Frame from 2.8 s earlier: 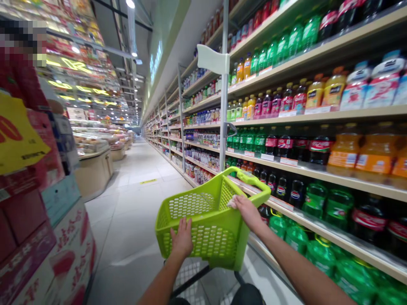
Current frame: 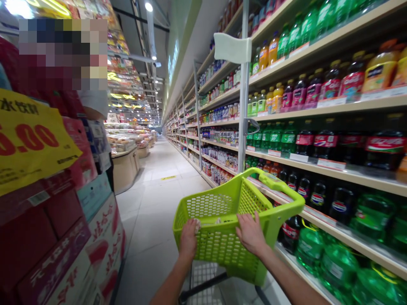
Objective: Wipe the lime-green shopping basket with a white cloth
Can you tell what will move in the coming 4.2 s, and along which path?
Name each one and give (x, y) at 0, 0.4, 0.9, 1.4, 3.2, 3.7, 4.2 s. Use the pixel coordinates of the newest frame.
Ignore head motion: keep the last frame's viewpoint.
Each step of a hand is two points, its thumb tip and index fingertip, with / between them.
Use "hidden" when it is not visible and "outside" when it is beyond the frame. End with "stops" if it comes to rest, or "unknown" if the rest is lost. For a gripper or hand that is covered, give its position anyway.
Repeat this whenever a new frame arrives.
white cloth: (196, 225) (212, 230) (220, 219) hidden (229, 203) (209, 209) (195, 210)
lime-green shopping basket cart: (230, 224) (233, 225) (239, 218) (237, 212) (224, 200) (224, 202) (220, 198)
left hand: (193, 232)/(196, 222) (201, 236)/(205, 225) (220, 213)/(228, 215) (215, 242)/(214, 224) (212, 210)/(214, 203) (204, 212)/(209, 208) (187, 217)/(194, 208)
right hand: (238, 227)/(236, 216) (241, 231)/(236, 218) (220, 226)/(215, 213) unknown

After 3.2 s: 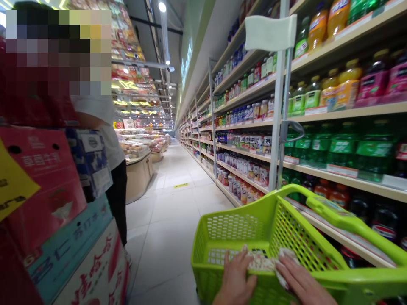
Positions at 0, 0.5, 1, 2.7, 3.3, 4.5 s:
white cloth: (286, 264) (248, 271) (223, 263) (260, 265) (215, 258) (267, 283)
lime-green shopping basket cart: (273, 256) (272, 255) (267, 248) (273, 253) (279, 262) (281, 268)
left hand: (255, 276)/(255, 257) (241, 277)/(248, 267) (210, 276)/(220, 258) (243, 270)/(241, 252) (213, 262)/(218, 254) (264, 274)/(267, 264)
right hand: (295, 298)/(274, 266) (291, 272)/(280, 261) (281, 268)/(270, 266) (270, 282)/(254, 266) (305, 293)/(289, 257) (267, 298)/(258, 266)

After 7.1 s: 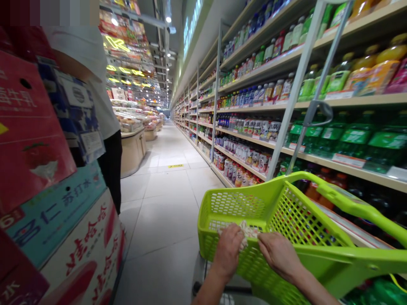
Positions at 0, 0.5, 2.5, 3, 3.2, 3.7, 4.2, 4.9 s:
white cloth: (240, 236) (204, 225) hidden hidden hidden (241, 251) (274, 262) (197, 261)
lime-green shopping basket cart: (273, 236) (275, 238) hidden hidden hidden (287, 255) (283, 263) (279, 253)
left hand: (231, 243)/(239, 233) (200, 231)/(206, 221) unknown

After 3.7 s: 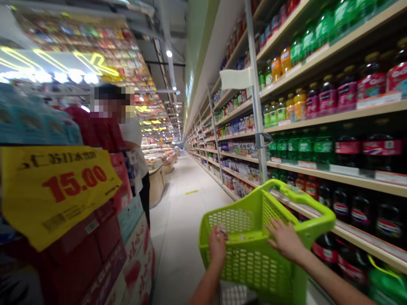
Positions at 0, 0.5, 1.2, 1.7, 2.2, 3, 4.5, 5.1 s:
white cloth: (223, 233) (245, 240) (201, 245) hidden hidden (277, 237) hidden (202, 244)
lime-green shopping basket cart: (259, 239) (260, 245) (255, 239) (252, 227) (248, 253) (251, 245) (256, 242) (257, 242)
left hand: (222, 235)/(220, 228) (251, 248)/(255, 239) (204, 249)/(207, 240) (246, 236)/(242, 229) (236, 275)/(234, 247) (241, 268)/(238, 243) unknown
right hand: (266, 239)/(263, 229) (276, 239)/(274, 241) (270, 240)/(268, 246) unknown

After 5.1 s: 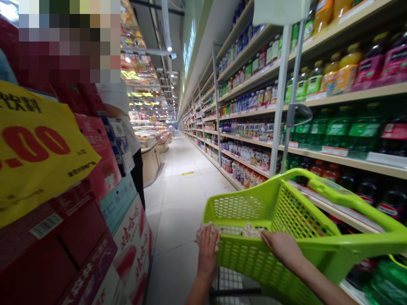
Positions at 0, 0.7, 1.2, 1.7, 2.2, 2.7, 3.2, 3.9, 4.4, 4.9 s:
white cloth: (207, 233) (220, 233) (230, 232) (233, 242) (274, 243) (296, 238) (299, 232) (345, 249) (336, 240) (267, 234)
lime-green shopping basket cart: (275, 234) (273, 231) (273, 233) (274, 232) (279, 232) (272, 238) (272, 237) (271, 242) stops
left hand: (214, 245)/(218, 231) (213, 241)/(218, 228) (224, 245)/(231, 228) (234, 254)/(228, 229) (211, 264)/(211, 231) (240, 272)/(243, 233) (242, 271)/(240, 233) (245, 271)/(242, 233) unknown
right hand: (262, 234)/(264, 240) (261, 233)/(263, 242) (264, 237)/(257, 230) (239, 249)/(229, 229) (281, 236)/(273, 235) (300, 239)/(291, 234) (306, 233)/(294, 223) (349, 271)/(338, 249) (349, 257)/(331, 235) (276, 240)/(263, 228)

